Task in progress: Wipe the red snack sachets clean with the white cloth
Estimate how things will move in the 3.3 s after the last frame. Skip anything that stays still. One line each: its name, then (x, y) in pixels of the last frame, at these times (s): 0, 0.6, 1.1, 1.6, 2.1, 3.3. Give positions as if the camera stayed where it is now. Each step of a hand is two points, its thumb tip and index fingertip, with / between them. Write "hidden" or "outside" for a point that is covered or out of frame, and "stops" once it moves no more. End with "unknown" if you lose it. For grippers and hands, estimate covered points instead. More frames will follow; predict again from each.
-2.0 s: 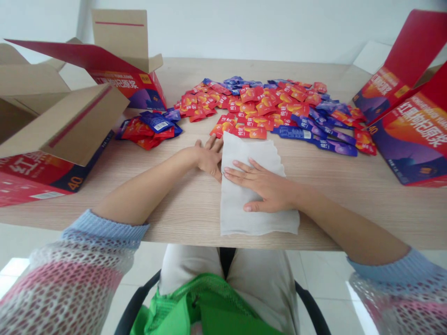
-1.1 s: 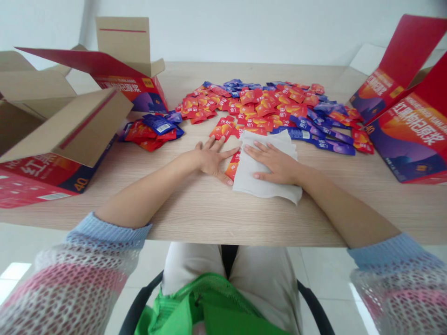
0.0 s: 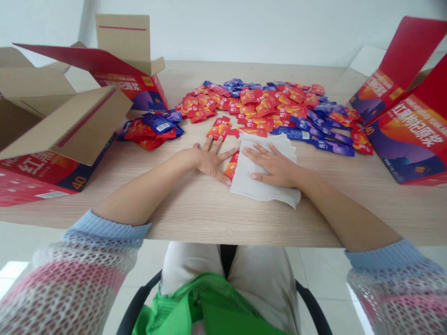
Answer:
white cloth: (265, 169) (257, 182) (262, 168) (254, 178) (263, 168) (268, 171)
right hand: (251, 180)/(242, 152) (243, 198)/(226, 173) (250, 170)/(238, 154) (242, 189)/(226, 172) (261, 168)/(240, 156) (258, 176)/(242, 156)

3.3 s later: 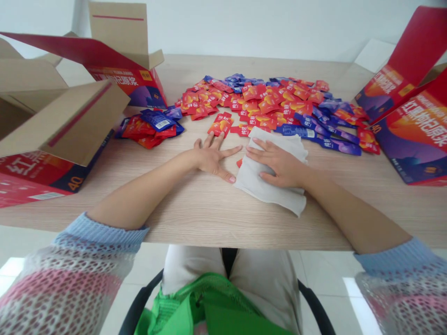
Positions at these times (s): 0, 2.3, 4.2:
white cloth: (272, 170) (277, 175) (301, 157)
red snack sachet: (240, 163) (234, 185) (249, 174)
left hand: (231, 183)/(239, 147) (238, 179)/(241, 134) (229, 178)/(233, 138)
right hand: (262, 176)/(246, 155) (261, 197)/(251, 197) (278, 154)/(273, 146)

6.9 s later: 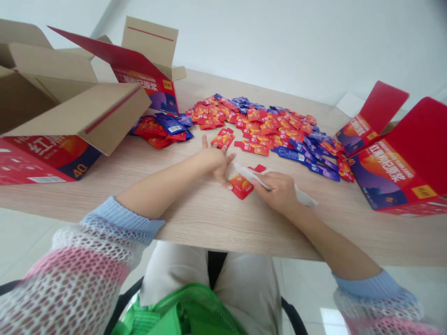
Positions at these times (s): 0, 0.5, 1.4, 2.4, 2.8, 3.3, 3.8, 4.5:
white cloth: (272, 185) (292, 179) (303, 181) (276, 171) (278, 170) (289, 171) (290, 173) (271, 180)
red snack sachet: (243, 184) (244, 179) (251, 165) (238, 165) (239, 170) (247, 171) (245, 173) (235, 186)
left hand: (228, 182)/(236, 156) (225, 192)/(235, 154) (240, 174)/(238, 170) (251, 190)/(251, 184) (254, 185)/(253, 183) (251, 191)/(248, 194) (242, 165)/(244, 161) (236, 189)/(256, 167)
right hand: (253, 183)/(250, 178) (259, 170)/(261, 166) (277, 164)/(280, 164) (255, 180)/(248, 171) (257, 179)/(247, 172) (267, 170)/(259, 166) (271, 163)/(266, 157) (244, 196)/(239, 184)

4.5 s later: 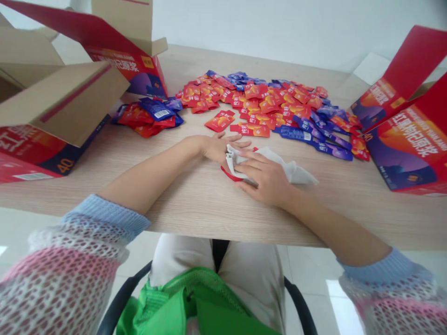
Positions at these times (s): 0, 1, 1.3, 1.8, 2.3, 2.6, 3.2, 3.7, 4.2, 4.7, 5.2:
white cloth: (269, 165) (261, 163) (278, 158) (257, 164) (271, 154) (253, 168) (262, 160) (278, 145) (259, 160) (258, 162) (272, 151)
red snack sachet: (231, 173) (241, 176) (244, 168) (238, 176) (237, 172) (235, 174) (232, 180) (238, 170) (237, 184) (225, 183) (236, 174)
left hand: (231, 176)/(253, 151) (229, 174)/(246, 154) (230, 182)/(247, 153) (221, 186)/(240, 151) (222, 184)/(236, 155) (218, 183)/(236, 157) (219, 185)/(239, 152) (220, 184)/(239, 150) (220, 185)/(237, 152) stops
right hand: (239, 183)/(234, 170) (245, 179)/(235, 177) (261, 158)/(255, 152) (255, 173)/(237, 167) (260, 166)/(241, 166) (251, 180)/(230, 191) (249, 174)/(237, 173) (270, 154)/(250, 152) (246, 175)/(231, 175) (253, 175)/(234, 177) (272, 163)/(246, 162)

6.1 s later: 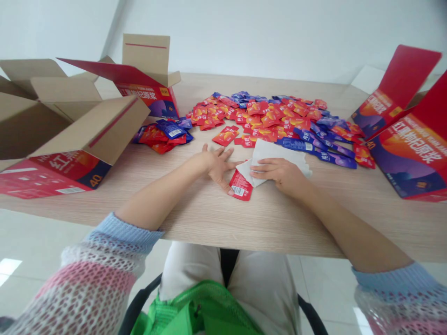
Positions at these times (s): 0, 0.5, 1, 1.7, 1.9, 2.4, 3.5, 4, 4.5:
white cloth: (272, 161) (261, 171) (267, 169) (268, 170) (261, 169) (259, 174) (268, 162) (261, 169) (290, 158)
red snack sachet: (242, 184) (235, 194) (243, 194) (245, 195) (242, 194) hidden (243, 187) (244, 194) (244, 179)
right hand: (273, 175)/(250, 177) (260, 186)/(241, 191) (257, 183)/(241, 183) (255, 186)/(239, 182) (253, 185)/(237, 186) (251, 190)/(236, 192) (255, 177)/(240, 175) (256, 181)/(238, 188) (271, 166)/(256, 161)

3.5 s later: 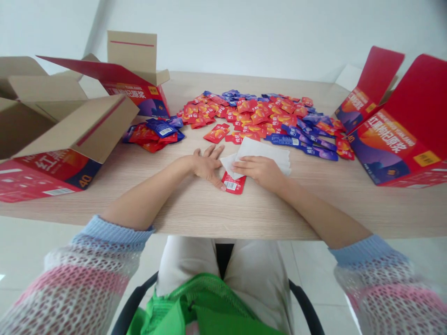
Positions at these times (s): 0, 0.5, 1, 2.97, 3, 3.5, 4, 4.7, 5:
white cloth: (257, 157) (250, 165) (277, 153) (253, 160) (252, 162) (250, 165) (253, 158) (257, 149) (245, 168)
right hand: (245, 172)/(231, 171) (246, 176)/(229, 183) (260, 161)/(246, 157) (260, 164)/(276, 127) (257, 166)/(271, 129) (245, 183)/(230, 172) unknown

